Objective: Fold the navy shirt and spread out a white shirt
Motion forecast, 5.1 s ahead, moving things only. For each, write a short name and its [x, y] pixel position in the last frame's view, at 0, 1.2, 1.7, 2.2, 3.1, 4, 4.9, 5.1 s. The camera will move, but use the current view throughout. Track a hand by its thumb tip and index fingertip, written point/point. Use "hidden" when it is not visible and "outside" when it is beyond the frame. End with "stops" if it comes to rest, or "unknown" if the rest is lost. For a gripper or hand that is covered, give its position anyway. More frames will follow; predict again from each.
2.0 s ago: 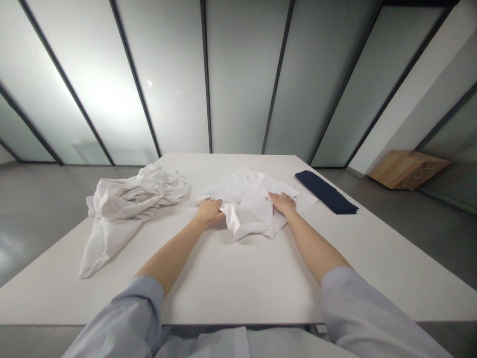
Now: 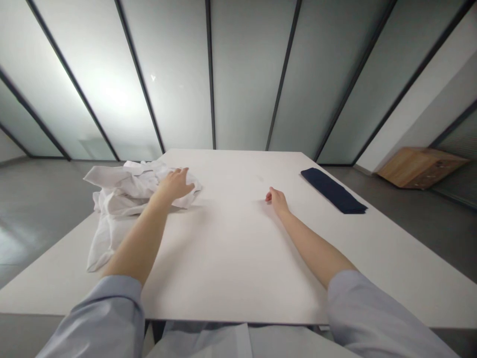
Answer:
navy shirt: [332, 190] [331, 189] [287, 185] [240, 190] [228, 198] [236, 202] [226, 191] [227, 197]
left hand: [191, 185]/[188, 170] [230, 208]/[229, 201] [230, 207]/[230, 201] [235, 209]/[237, 202] unknown
right hand: [270, 186]/[267, 197] [326, 201]/[334, 199] [272, 199]/[276, 197] [254, 198]/[250, 200] [245, 211]/[241, 201] [269, 193]/[265, 196] [257, 195]/[253, 193] [244, 210]/[241, 203]

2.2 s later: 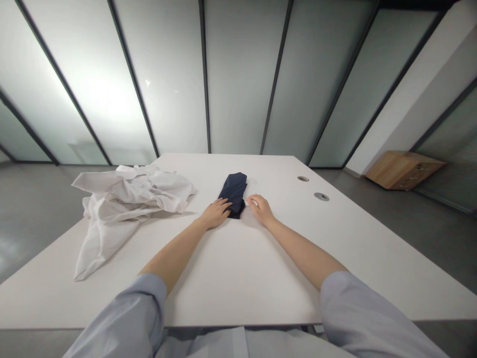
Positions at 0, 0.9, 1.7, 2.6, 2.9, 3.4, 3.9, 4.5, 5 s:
navy shirt: [233, 193] [222, 201] [230, 205] [220, 194] [220, 201] [226, 205] [230, 211] [233, 213] [238, 192]
right hand: [248, 200]/[244, 203] [239, 214]/[236, 204] [262, 195]/[259, 199] [250, 198]/[247, 195] [238, 213]/[236, 206] [248, 203]/[248, 199] [258, 198]/[257, 199] [247, 202]/[241, 202] [266, 195]/[273, 192]

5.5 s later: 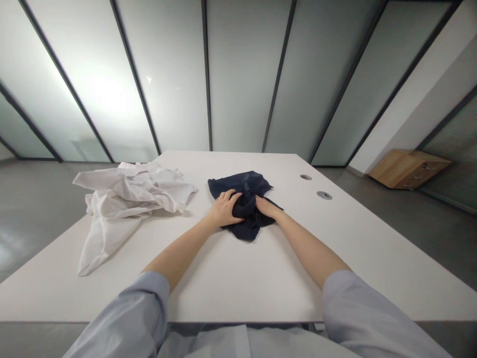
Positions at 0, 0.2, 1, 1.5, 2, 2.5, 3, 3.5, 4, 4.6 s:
navy shirt: [243, 201] [240, 209] [161, 130] [150, 179] [145, 181] stops
left hand: [242, 219]/[241, 195] [238, 224]/[243, 197] [148, 130]/[134, 126] [161, 188]/[146, 166] [216, 195]/[216, 191] [223, 205]/[219, 194] [230, 211]/[220, 197] unknown
right hand: [248, 199]/[244, 203] [239, 205]/[237, 208] [269, 189]/[267, 198] [266, 192]/[265, 199] [265, 194]/[265, 199] [254, 204]/[258, 194] unknown

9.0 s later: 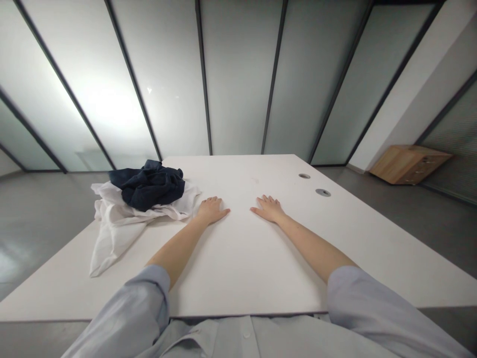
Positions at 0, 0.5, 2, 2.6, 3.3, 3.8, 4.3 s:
navy shirt: [150, 185] [150, 185] [237, 192] [242, 196] [244, 200] [244, 199] [242, 193]
left hand: [228, 209]/[222, 202] [184, 178]/[172, 164] [233, 205]/[236, 204] [221, 194]/[223, 191] [231, 198]/[229, 193] [244, 211]/[239, 206] [226, 197]/[226, 196]
right hand: [250, 208]/[257, 200] [251, 209]/[257, 200] [261, 197]/[259, 191] [257, 200]/[258, 199] [249, 207]/[249, 213] [261, 202]/[263, 196] [267, 198]/[268, 201]

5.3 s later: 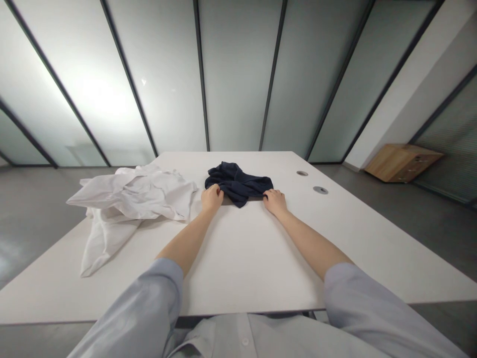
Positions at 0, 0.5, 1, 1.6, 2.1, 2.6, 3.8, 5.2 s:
navy shirt: [238, 185] [237, 188] [237, 188] [238, 192] [240, 199] [240, 194] [232, 190] [240, 201]
left hand: [220, 191]/[221, 194] [212, 189]/[212, 186] [223, 191]/[221, 184] [211, 184]/[214, 180] [235, 200]/[227, 200] [226, 202]/[223, 195] [246, 213]/[246, 203] [240, 210]/[234, 205]
right hand: [265, 197]/[262, 195] [274, 185]/[276, 192] [271, 191]/[271, 196] [278, 178]/[276, 181] [271, 187]/[267, 180] [273, 191]/[271, 187] [259, 203]/[256, 199] [253, 202]/[258, 202]

